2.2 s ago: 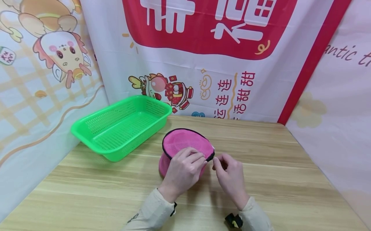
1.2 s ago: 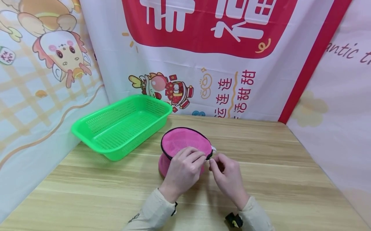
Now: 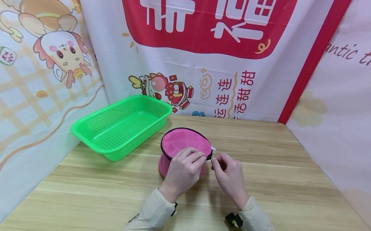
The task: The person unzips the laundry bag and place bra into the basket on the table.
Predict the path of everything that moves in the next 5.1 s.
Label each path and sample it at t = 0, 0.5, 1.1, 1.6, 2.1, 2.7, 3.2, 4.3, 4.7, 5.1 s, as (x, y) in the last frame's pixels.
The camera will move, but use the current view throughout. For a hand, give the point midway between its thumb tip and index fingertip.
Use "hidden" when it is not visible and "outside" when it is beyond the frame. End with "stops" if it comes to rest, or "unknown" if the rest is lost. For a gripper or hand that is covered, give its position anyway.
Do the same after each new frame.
pink mesh laundry bag: (184, 155) (185, 155) (185, 155) (186, 155) (192, 156) stops
left hand: (202, 159) (202, 159) (203, 159) (202, 155) (181, 148) (176, 150) (177, 150) (176, 148) (175, 146) (175, 144)
right hand: (210, 161) (212, 160) (214, 160) (216, 158) (221, 158) (213, 151) (199, 156) (192, 157) (189, 158) (188, 156)

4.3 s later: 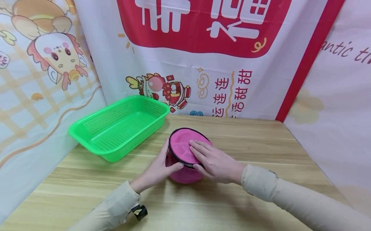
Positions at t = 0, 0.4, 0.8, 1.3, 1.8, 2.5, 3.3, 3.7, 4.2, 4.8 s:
right hand: (189, 158) (185, 159) (185, 156) (186, 152) (192, 146) (206, 138) (221, 130) (227, 128) (232, 131) (237, 134)

